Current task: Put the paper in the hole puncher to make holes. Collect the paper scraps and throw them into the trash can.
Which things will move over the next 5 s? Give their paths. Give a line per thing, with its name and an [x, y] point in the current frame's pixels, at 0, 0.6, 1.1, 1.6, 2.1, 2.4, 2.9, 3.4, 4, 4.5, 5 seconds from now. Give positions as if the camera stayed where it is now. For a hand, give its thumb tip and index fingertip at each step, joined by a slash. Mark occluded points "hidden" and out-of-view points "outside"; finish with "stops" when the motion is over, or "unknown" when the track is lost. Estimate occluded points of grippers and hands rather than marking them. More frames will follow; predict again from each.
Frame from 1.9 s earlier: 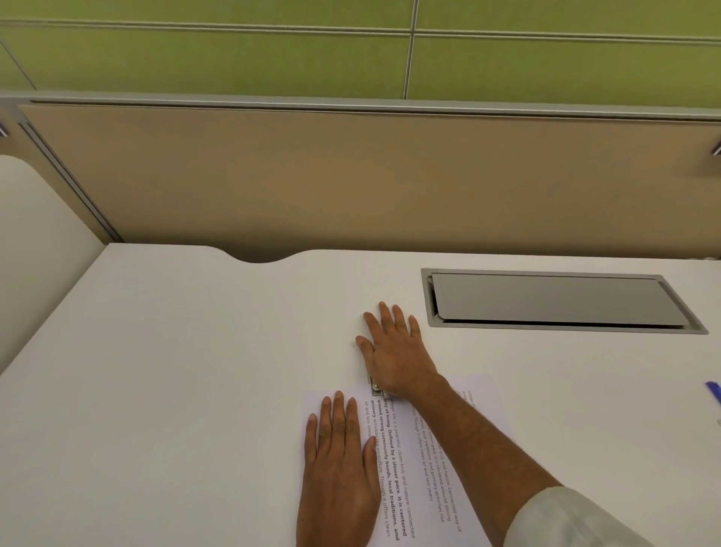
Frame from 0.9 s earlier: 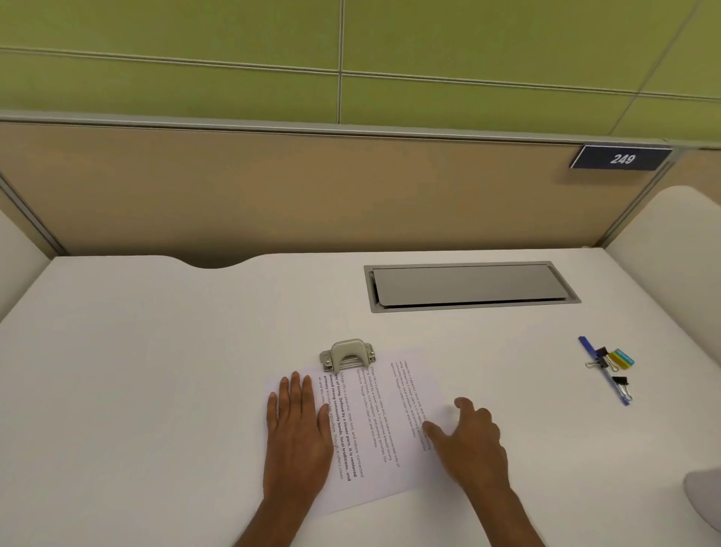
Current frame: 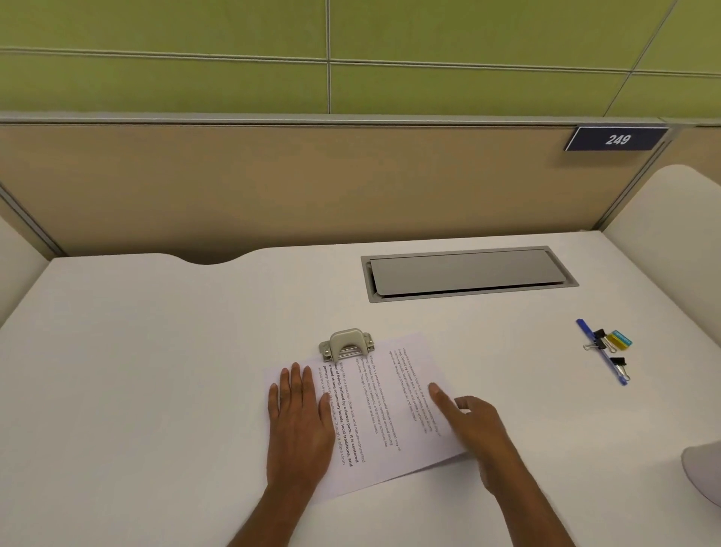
printed white paper sheets: [365, 411] [368, 415] [390, 455] [390, 490] [380, 498] [376, 477] [374, 434] [391, 454] [384, 481] [395, 495] [403, 459]
left hand: [322, 397]/[304, 371] [321, 396]/[305, 371] [326, 418]/[309, 392] [333, 438]/[321, 418] [310, 466]/[319, 459] [301, 468]/[308, 456] [295, 460]/[300, 453] [306, 491]/[312, 479] [295, 522]/[304, 480] [291, 530]/[305, 477] [298, 529]/[277, 464]
right hand: [432, 385]/[443, 412] [408, 460]/[411, 447] [441, 496]/[443, 479] [462, 504]/[452, 486] [460, 460]/[447, 449] [448, 476]/[437, 467] [453, 458]/[440, 449] [474, 493]/[460, 482] [473, 516]/[454, 505] [474, 523]/[464, 500] [475, 511]/[465, 491]

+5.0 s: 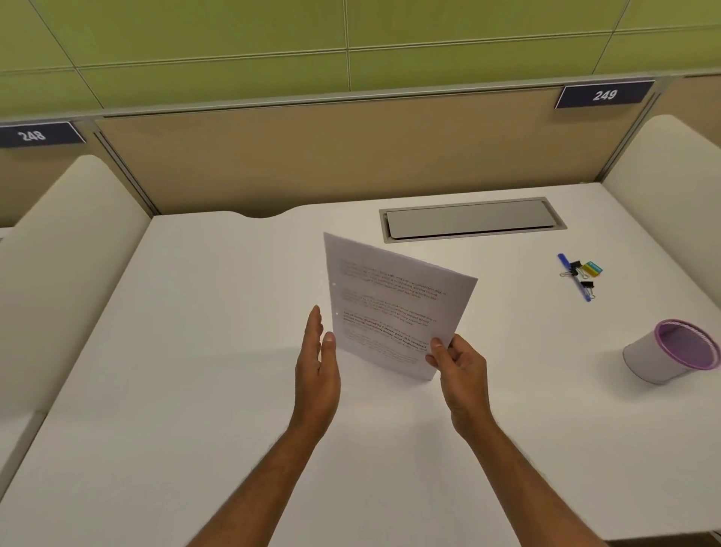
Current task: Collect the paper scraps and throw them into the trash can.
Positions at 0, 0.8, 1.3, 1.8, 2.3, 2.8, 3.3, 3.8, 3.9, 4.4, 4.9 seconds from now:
printed white paper sheets: [391, 310] [404, 300] [384, 302] [373, 316] [376, 305] [381, 291] [381, 291] [369, 289] [364, 283] [358, 291] [354, 298]
left hand: [328, 335]/[316, 306] [354, 314]/[349, 295] [336, 309]/[329, 287] [317, 319]/[321, 303] [321, 314]/[331, 301] [324, 302]/[336, 290] [323, 299]/[332, 287] [311, 295]/[316, 281] [307, 291]/[311, 277] [298, 296]/[304, 285] [301, 308]/[303, 298]
right hand: [435, 340]/[428, 328] [441, 332]/[432, 319] [434, 326]/[426, 317] [427, 336]/[416, 328] [435, 325]/[417, 326] [448, 310]/[427, 310] [450, 309]/[429, 308] [436, 309]/[416, 312] [422, 315]/[412, 313] [418, 324]/[405, 321] [406, 329]/[395, 326]

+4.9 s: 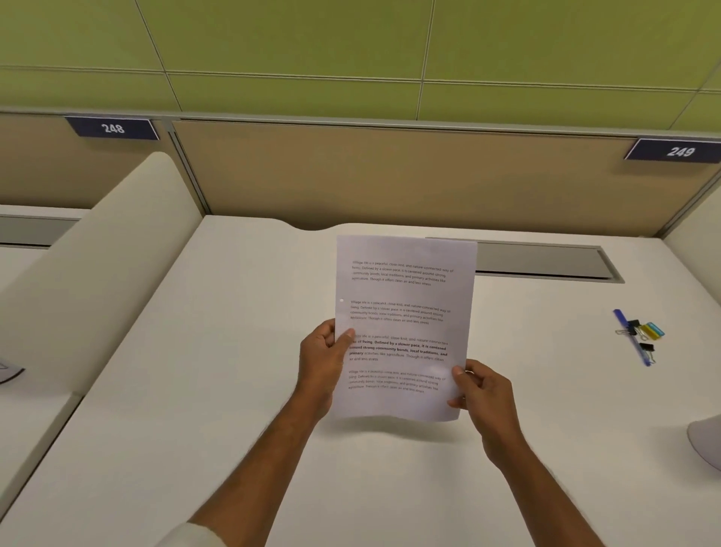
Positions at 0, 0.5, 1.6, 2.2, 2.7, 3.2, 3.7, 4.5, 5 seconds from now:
printed white paper sheets: [402, 328] [414, 341] [248, 352] [221, 356] [211, 352] stops
left hand: [352, 332]/[355, 321] [361, 364]/[366, 351] [193, 363]/[189, 350] [165, 370]/[161, 355] [201, 353]/[197, 341] [362, 384]/[358, 365] stops
right hand: [458, 370]/[447, 365] [463, 374]/[452, 373] [284, 366]/[287, 370] [254, 362]/[266, 339] [290, 363]/[299, 350] [443, 420]/[456, 400] [435, 420]/[465, 398] [420, 431]/[442, 393] [435, 392]/[437, 370]

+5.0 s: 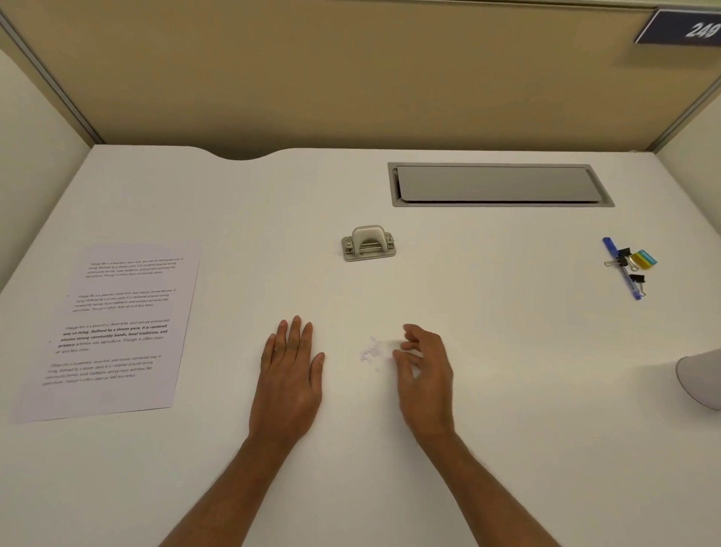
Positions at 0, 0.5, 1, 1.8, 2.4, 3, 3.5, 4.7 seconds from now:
pinch of tiny paper scraps: [374, 354] [371, 351] [371, 356] [367, 351] [364, 352] [371, 349] [401, 350] outside
left hand: [314, 357]/[305, 326] [314, 357]/[304, 325] [315, 357]/[305, 325] [314, 356]/[304, 324] [315, 357]/[305, 325] [315, 358]/[305, 325] [316, 357]/[305, 325] [406, 349]/[391, 312]
right hand: [402, 356]/[403, 329] [397, 343]/[389, 325] [390, 377]/[389, 348] [369, 364]/[363, 348] [385, 380]/[367, 369] [379, 356]/[368, 351] [401, 357]/[404, 346] outside/[716, 360]

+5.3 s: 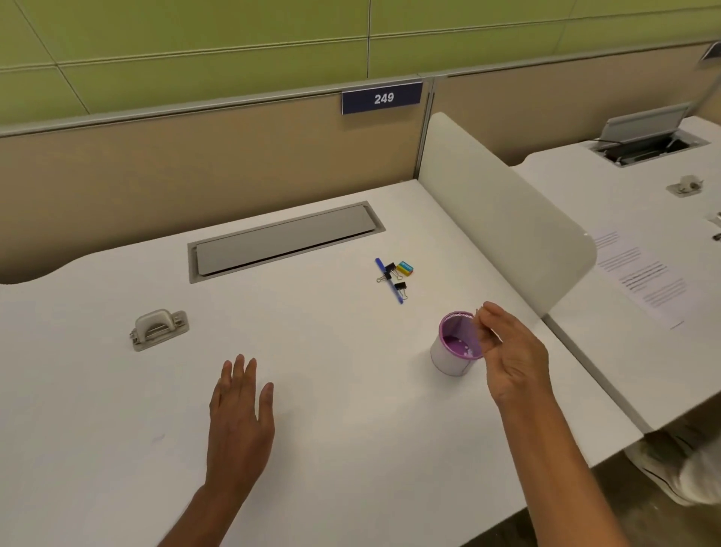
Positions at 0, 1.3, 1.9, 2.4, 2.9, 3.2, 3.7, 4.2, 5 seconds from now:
left hand: [266, 389]/[250, 361] [267, 396]/[251, 372] [107, 483]/[91, 459] [110, 485]/[94, 458] [108, 487]/[99, 456] stops
right hand: [479, 318]/[486, 307] [453, 315]/[458, 305] [238, 422]/[227, 417] [163, 443]/[150, 434] [166, 442]/[155, 431] [168, 435]/[160, 424] [145, 454]/[140, 445] [165, 458]/[147, 456] [135, 449]/[158, 422]

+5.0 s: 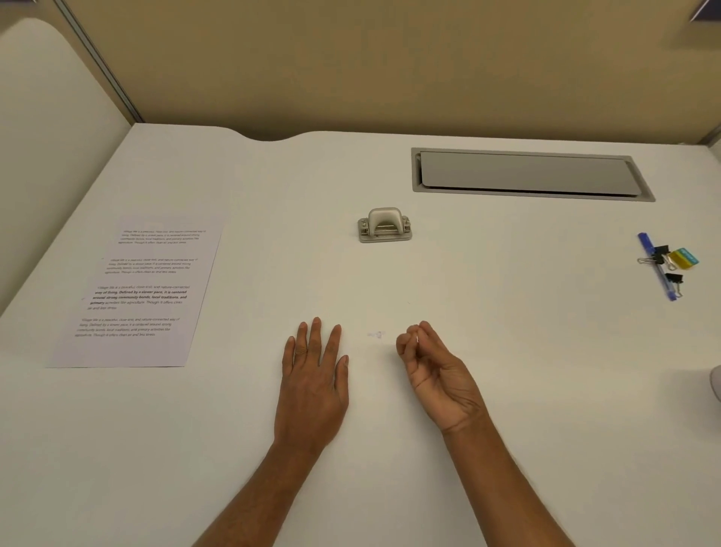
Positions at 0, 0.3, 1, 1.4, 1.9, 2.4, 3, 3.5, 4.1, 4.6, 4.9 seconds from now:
small heap of tiny paper scraps: [413, 335] [423, 338] [435, 349] [432, 346] [431, 346] [438, 353] [447, 361] stops
left hand: [339, 361]/[332, 328] [339, 361]/[332, 328] [373, 346]/[363, 330] [380, 335]/[381, 332] [367, 333]/[374, 335] [460, 342]/[451, 332] [368, 343]/[360, 330] [361, 340]/[371, 342] [440, 359]/[449, 350] [368, 342]/[362, 329] [371, 338]/[373, 333]
right hand: [418, 345]/[414, 323] [423, 349]/[419, 324] [452, 317]/[420, 315] [459, 312]/[420, 312] [458, 310]/[418, 313] [459, 318]/[415, 315] [470, 321]/[430, 318] [470, 318]/[428, 315] [464, 320]/[421, 317] [468, 319]/[429, 316] [469, 320]/[427, 317]

